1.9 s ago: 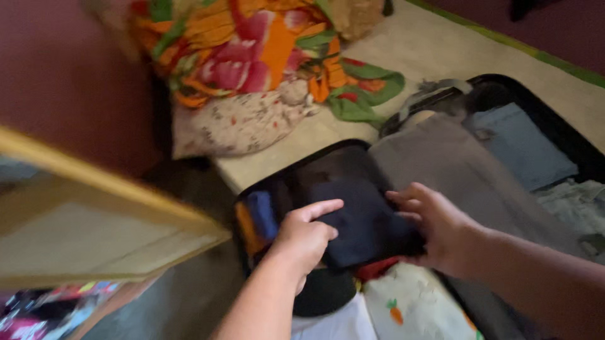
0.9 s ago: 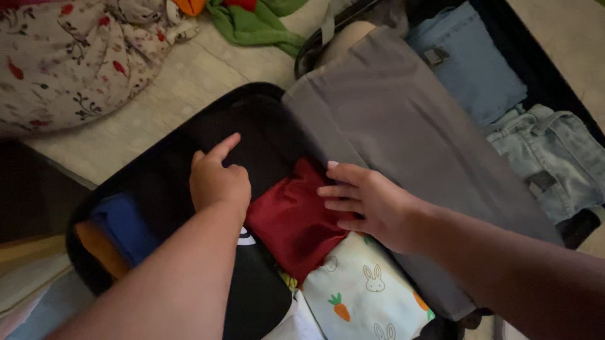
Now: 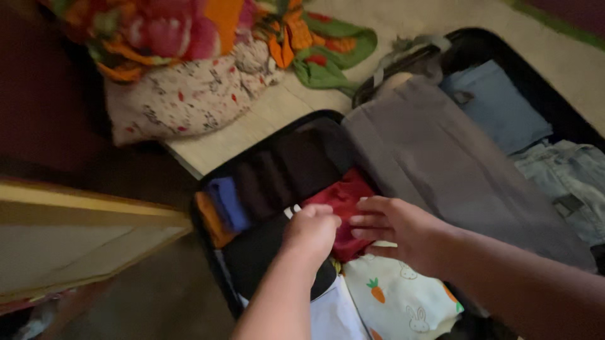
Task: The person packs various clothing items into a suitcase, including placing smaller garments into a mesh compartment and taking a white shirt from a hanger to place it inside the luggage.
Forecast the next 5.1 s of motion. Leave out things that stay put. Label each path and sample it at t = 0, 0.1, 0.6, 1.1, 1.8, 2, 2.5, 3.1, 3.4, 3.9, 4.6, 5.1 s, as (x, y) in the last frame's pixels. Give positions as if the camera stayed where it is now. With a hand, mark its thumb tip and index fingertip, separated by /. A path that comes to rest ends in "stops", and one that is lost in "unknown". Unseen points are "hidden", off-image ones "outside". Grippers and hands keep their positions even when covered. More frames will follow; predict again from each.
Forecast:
grey suitcase divider with mesh pocket: (449, 175) (449, 175) (449, 175) (449, 175) (449, 175) (538, 124) (532, 126) (445, 167) (387, 171) (383, 166) (392, 172) (392, 165)
left hand: (334, 220)/(329, 211) (338, 237)/(334, 226) (373, 296)/(370, 283) (457, 243)/(445, 237) (546, 212)/(519, 203) (536, 222)/(511, 217) (490, 200)/(473, 194) (450, 205)/(421, 208) (388, 259)/(382, 255) (358, 255)/(347, 251) (400, 242)/(395, 232) (419, 248)/(410, 238)
right hand: (369, 204)/(357, 211) (378, 216)/(363, 222) (436, 278)/(413, 277) (502, 245)/(479, 243) (569, 197)/(546, 200) (583, 184)/(553, 194) (537, 181)/(536, 188) (464, 269)/(439, 241) (444, 289)/(419, 267) (435, 258)/(422, 267) (431, 246)/(432, 252) (428, 248)/(435, 253)

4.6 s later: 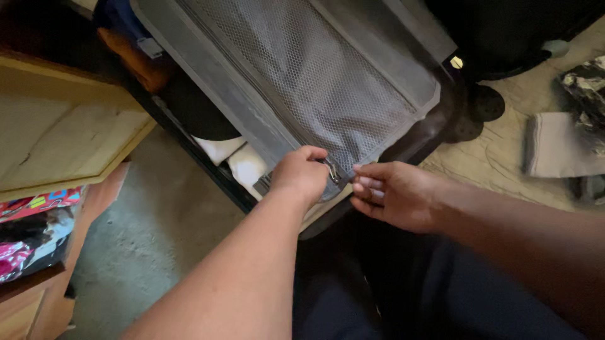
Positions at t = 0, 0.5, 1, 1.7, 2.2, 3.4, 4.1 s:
grey suitcase divider with mesh pocket: (298, 76) (300, 56) (313, 39) (256, 29) (281, 44) (216, 10) (224, 2)
left hand: (325, 166)/(325, 155) (335, 172)/(328, 161) (342, 164)/(334, 148) (320, 166)/(312, 165) (306, 148)/(300, 140) (140, 14)/(132, 11) outside
right hand: (357, 168)/(358, 175) (352, 170)/(357, 176) (353, 170)/(355, 177) (337, 179)/(342, 176) (340, 178)/(344, 180) (324, 183)/(328, 186) (320, 181)/(321, 186)

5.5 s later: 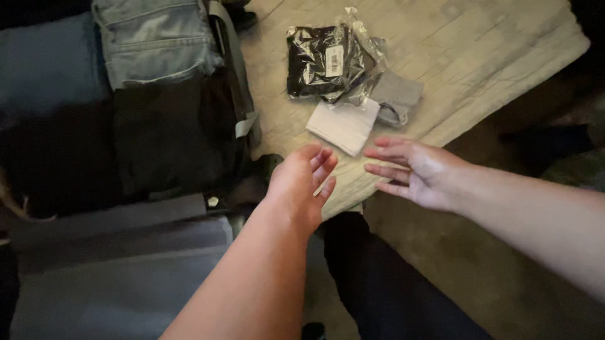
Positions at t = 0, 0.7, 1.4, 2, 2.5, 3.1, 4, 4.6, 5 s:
grey suitcase divider with mesh pocket: (118, 279) (118, 279) (118, 279) (132, 176) (94, 196) (115, 194) (126, 189) (148, 194) (153, 190)
small folded white cloth: (342, 126) (370, 84) (204, 191) (180, 219) (187, 215) (205, 178) (194, 154) (214, 151) (200, 153)
left hand: (316, 147)/(320, 146) (326, 129)/(332, 132) (200, 191)/(215, 183) (173, 219)/(192, 209) (185, 219)/(200, 205) (197, 180)/(215, 164) (189, 183)/(203, 162) (189, 181)/(218, 172) (202, 186)/(220, 178)
right hand: (386, 152)/(379, 143) (387, 87)/(387, 90) (249, 180)/(251, 187) (254, 220)/(248, 184) (235, 219)/(229, 187) (243, 175)/(236, 188) (258, 200)/(255, 202) (272, 214)/(269, 215) (261, 210)/(261, 212)

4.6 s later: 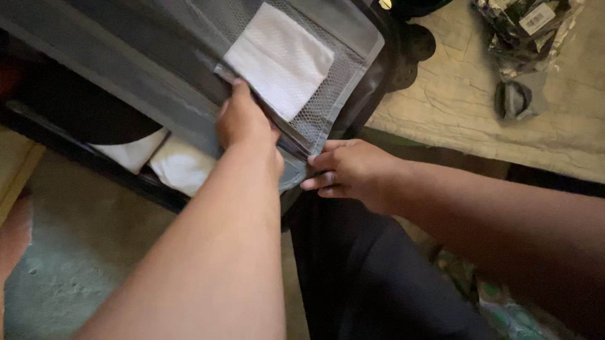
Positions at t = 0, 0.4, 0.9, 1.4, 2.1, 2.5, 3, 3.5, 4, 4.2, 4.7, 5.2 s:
grey suitcase divider with mesh pocket: (208, 57) (211, 57) (211, 56) (209, 58) (178, 70) (178, 76) (207, 66) (174, 5) stops
small folded white cloth: (279, 61) (272, 53) (276, 59) (279, 64) (268, 86) (263, 85) (283, 26) stops
black socks in plastic packet: (525, 24) (525, 24) (525, 24) (525, 24) (525, 24) (525, 24) (525, 24) (525, 24) (525, 24) (525, 24) outside outside
left hand: (238, 75)/(259, 87) (258, 89)/(265, 94) (276, 96)/(267, 89) (248, 91)/(253, 103) (290, 156)/(287, 103) (294, 147)/(305, 87) (260, 113)/(269, 112) (287, 112)/(277, 116) (424, 73)/(418, 83) (449, 69)/(441, 74) (470, 81)/(464, 87) (460, 22)/(450, 31)
right hand: (313, 160)/(306, 160) (303, 151)/(303, 152) (314, 147)/(304, 138) (314, 108)/(311, 88) (285, 174)/(264, 142) (324, 155)/(325, 112) (337, 157)/(341, 123) (377, 129)/(385, 107) (491, 93)/(468, 96) (515, 83)/(488, 87) (571, 2)/(543, 3) (501, 52)/(489, 67)

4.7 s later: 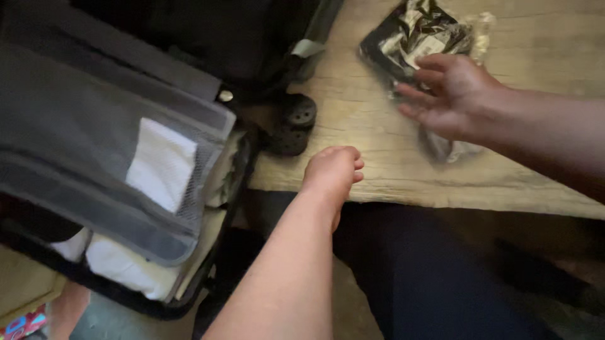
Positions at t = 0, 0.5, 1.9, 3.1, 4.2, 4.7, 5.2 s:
grey suitcase divider with mesh pocket: (99, 142) (99, 142) (91, 154) (29, 165) (2, 214) stops
black socks in plastic packet: (413, 40) (278, 122) (16, 229) (48, 186) stops
black socks in plastic packet: hidden (400, 44) (400, 44) (400, 44) (400, 44) (400, 44) (347, 129)
left hand: (352, 153)/(358, 153) (290, 126)/(298, 127) (98, 214)/(115, 213) (137, 157)/(150, 152) (267, 182)/(277, 173) (327, 161)/(323, 160) (328, 146)/(331, 148)
right hand: (426, 65)/(415, 61) (344, 139)/(349, 147) (206, 175)/(198, 177) (192, 181)/(186, 181) (354, 185)/(344, 185) (429, 190)/(416, 188) (396, 153)/(384, 177)

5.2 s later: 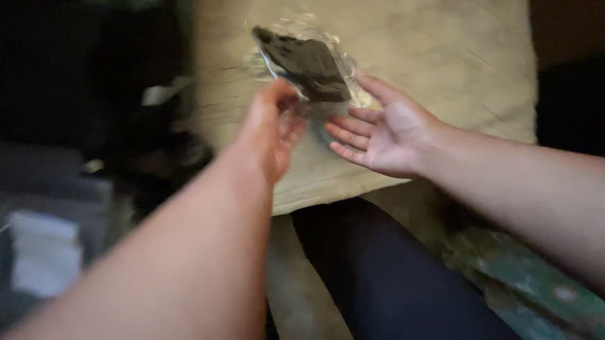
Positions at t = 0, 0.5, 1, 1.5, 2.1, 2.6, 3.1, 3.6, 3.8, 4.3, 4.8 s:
grey suitcase divider with mesh pocket: (47, 236) (47, 236) (47, 236) outside outside outside outside outside outside outside hidden
black socks in plastic packet: (304, 66) (24, 123) outside outside outside outside outside outside outside hidden hidden
grey socks in plastic packet: hidden (323, 35) (323, 35) (323, 35) (323, 35) (323, 35) (323, 35) (323, 35) (323, 35) (323, 35) (248, 61)
left hand: (287, 87)/(290, 91) (131, 152)/(124, 142) outside outside/(19, 237) outside/(26, 135) outside/(22, 153) (16, 156)/(50, 155) (62, 130)/(96, 126) (113, 117)/(157, 113) (227, 130)/(245, 132) (212, 117)/(236, 103)
right hand: (360, 82)/(350, 113) (198, 92)/(196, 93) (113, 172)/(133, 188) (95, 140)/(84, 144) (68, 176)/(61, 177) (56, 180)/(52, 175) (62, 173)/(55, 174) (145, 134)/(133, 142) (198, 120)/(189, 128) (295, 139)/(285, 142) (311, 171)/(303, 177)

